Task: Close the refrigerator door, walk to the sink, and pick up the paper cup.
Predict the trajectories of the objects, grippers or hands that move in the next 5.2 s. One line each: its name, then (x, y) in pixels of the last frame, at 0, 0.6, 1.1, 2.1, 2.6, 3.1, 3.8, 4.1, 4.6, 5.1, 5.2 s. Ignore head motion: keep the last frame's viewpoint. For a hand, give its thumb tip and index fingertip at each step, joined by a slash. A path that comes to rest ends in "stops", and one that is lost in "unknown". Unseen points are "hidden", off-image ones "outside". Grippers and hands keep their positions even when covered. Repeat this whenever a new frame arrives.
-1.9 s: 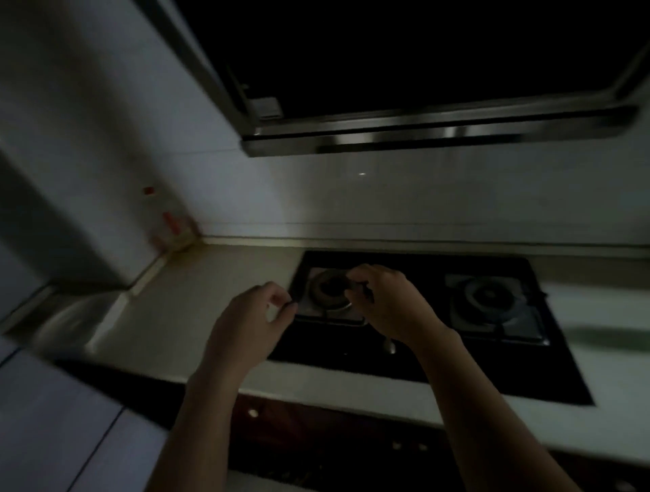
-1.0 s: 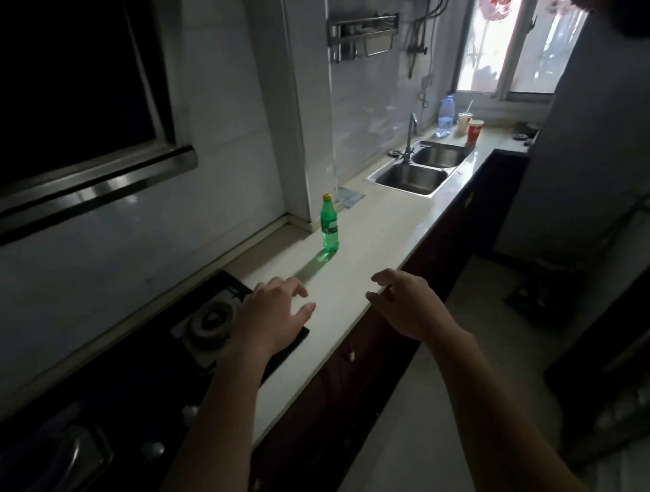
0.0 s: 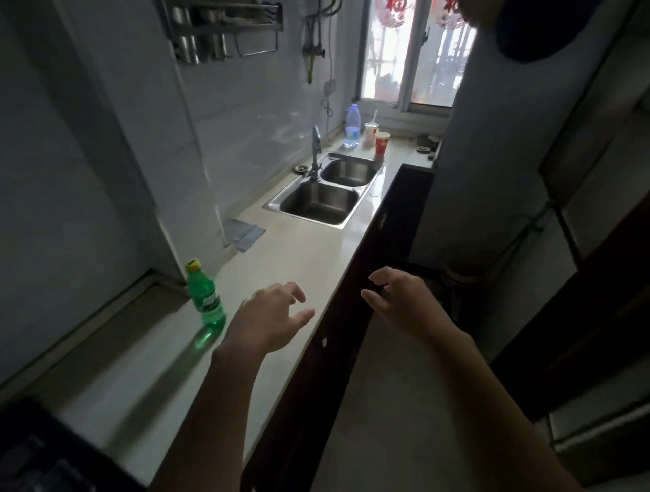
red paper cup: (382, 143) (382, 143) (382, 143) (382, 143) (382, 143) (382, 143) (380, 140) (380, 138) (373, 115) (359, 120) (358, 122)
left hand: (315, 308)/(305, 298) (389, 227)/(385, 220) (418, 187)/(416, 185) (419, 143)/(415, 142) (408, 129)/(403, 130) (383, 126)/(379, 127) (375, 141)/(372, 143) (373, 140)/(370, 142) (377, 119)/(368, 111) (364, 127)/(353, 124) (364, 129)/(352, 126)
right hand: (363, 293)/(369, 277) (422, 225)/(427, 217) (452, 190)/(453, 187) (438, 141)/(438, 142) (422, 126)/(421, 127) (396, 121)/(395, 121) (380, 142)/(387, 138) (378, 138)/(381, 136) (372, 118)/(371, 113) (365, 119)/(358, 116) (365, 120)/(356, 117)

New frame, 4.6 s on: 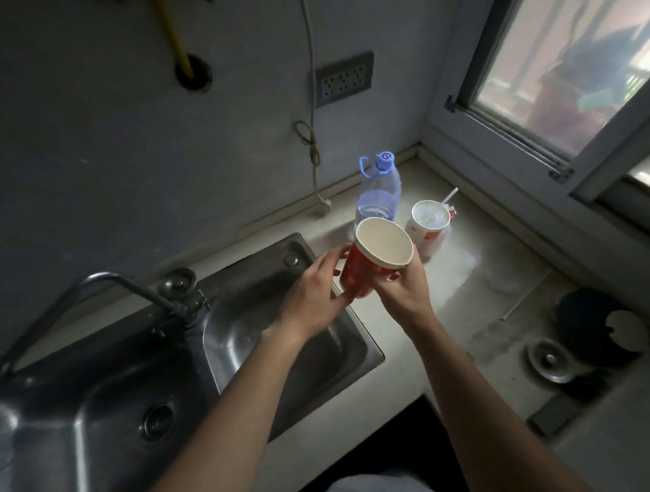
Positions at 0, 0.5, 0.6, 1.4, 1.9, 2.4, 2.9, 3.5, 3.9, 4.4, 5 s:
red paper cup: (375, 257) (239, 307) (220, 321) outside hidden hidden hidden hidden hidden hidden outside
left hand: (361, 289)/(351, 245) (233, 348)/(207, 317) (217, 364)/(187, 332) outside unknown
right hand: (360, 269)/(381, 239) (201, 356)/(242, 292) (181, 377)/(222, 303) outside unknown

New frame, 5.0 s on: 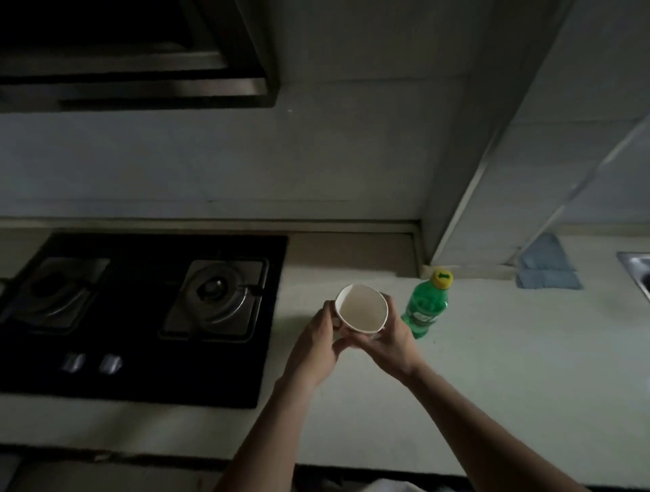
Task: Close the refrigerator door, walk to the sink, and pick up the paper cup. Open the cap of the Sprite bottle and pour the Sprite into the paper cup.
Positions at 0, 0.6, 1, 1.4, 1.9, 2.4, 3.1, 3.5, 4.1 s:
green Sprite bottle: (426, 306) (426, 306) (426, 306) (426, 306) (426, 306) (426, 306) (424, 300) (428, 279) (392, 285)
yellow bottle cap: (442, 278) (442, 278) (442, 278) (442, 278) (442, 278) (442, 278) (437, 261) (429, 233) hidden
left hand: (354, 337)/(340, 309) (345, 324)/(337, 293) (344, 327)/(338, 299) (343, 333)/(339, 304) (334, 336)/(329, 307) (354, 279)/(359, 270) (423, 265)/(445, 254) (430, 241)/(414, 229) (375, 220)/(360, 236)
right hand: (342, 332)/(367, 296) (336, 316)/(365, 291) (334, 319)/(365, 295) (334, 333)/(363, 305) (363, 351)/(385, 322) (430, 344)/(447, 332) (409, 310)/(429, 276) (407, 290)/(418, 251) (372, 292)/(375, 261)

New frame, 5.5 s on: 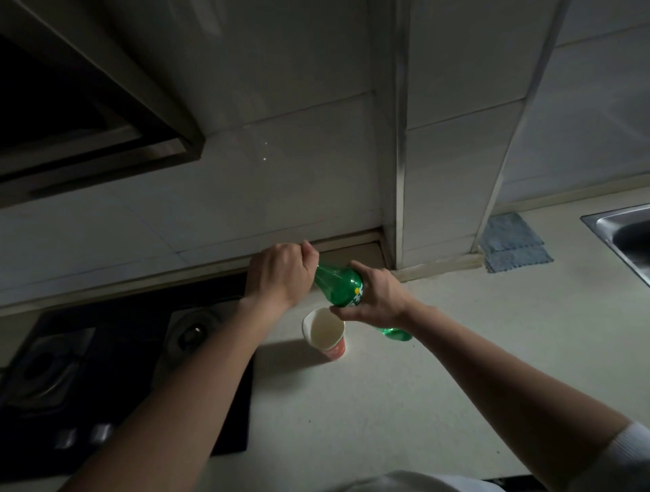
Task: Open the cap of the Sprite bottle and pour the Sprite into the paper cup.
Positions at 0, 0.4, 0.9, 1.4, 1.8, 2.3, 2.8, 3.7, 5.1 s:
green Sprite bottle: (351, 292) (362, 296) (365, 295) (374, 294) (365, 289) (369, 285) (374, 281) stops
yellow bottle cap: hidden hidden hidden (324, 256) (318, 252) (323, 245) (327, 236) (329, 237) (329, 243)
left hand: (308, 238)/(298, 266) (324, 229)/(313, 255) (316, 238)/(306, 269) (329, 257)/(317, 251) (313, 236)/(307, 253) (325, 242)/(313, 238) (334, 235)/(317, 244) (324, 248)/(335, 224) (324, 258)/(343, 232)
right hand: (331, 308)/(339, 276) (338, 311)/(339, 276) (341, 311)/(350, 270) (352, 314)/(351, 277) (342, 304)/(342, 258) (348, 302)/(344, 264) (352, 296)/(350, 259) (358, 291)/(355, 250) (356, 294)/(363, 245)

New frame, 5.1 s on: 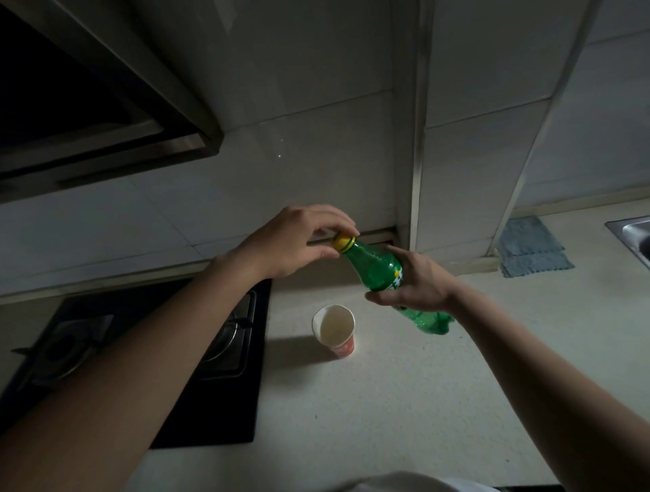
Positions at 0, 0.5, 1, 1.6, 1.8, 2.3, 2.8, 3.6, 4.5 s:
green Sprite bottle: (391, 281) (389, 279) (387, 280) (388, 278) (386, 279) (387, 279) (391, 280) (399, 298) (415, 280)
yellow bottle cap: (342, 241) (339, 239) (336, 241) (338, 236) (335, 240) (334, 240) (313, 235) (283, 304) (296, 290)
left hand: (337, 256)/(357, 231) (337, 260)/(355, 217) (333, 260)/(353, 224) (340, 250)/(350, 224) (334, 268)/(357, 217) (331, 257)/(347, 230) (317, 252)/(321, 230) (289, 315)/(290, 296) (301, 301)/(302, 281)
right hand: (368, 293)/(376, 244) (367, 293)/(372, 246) (366, 295)/(371, 246) (364, 292)/(372, 244) (364, 292)/(371, 244) (364, 293)/(371, 245) (368, 297)/(374, 248) (388, 319)/(383, 282) (413, 300)/(400, 267)

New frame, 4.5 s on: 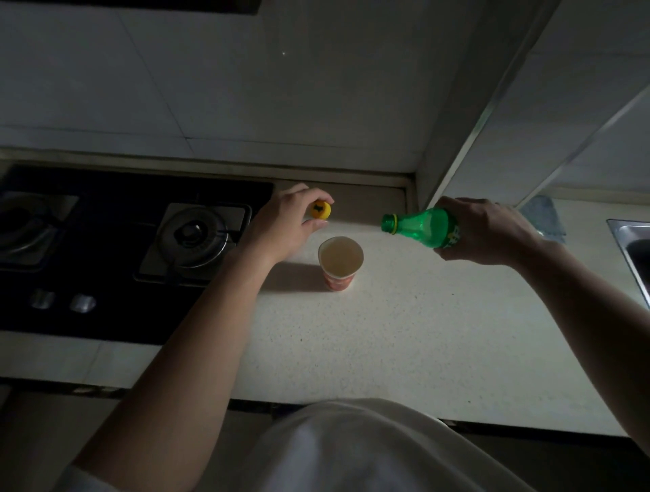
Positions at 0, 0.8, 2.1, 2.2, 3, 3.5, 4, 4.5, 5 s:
green Sprite bottle: (447, 228) (448, 221) (455, 219) (452, 218) (445, 216) stops
yellow bottle cap: (321, 210) (317, 204) (311, 202) (311, 201) (308, 203) stops
left hand: (324, 224)/(330, 202) (322, 217)/(326, 195) (317, 214)/(320, 192) stops
right hand: (439, 248)/(435, 212) (435, 242)/(430, 203) (440, 239)/(434, 195) (437, 239)/(431, 195) (432, 238)/(424, 196) (430, 237)/(420, 193) stops

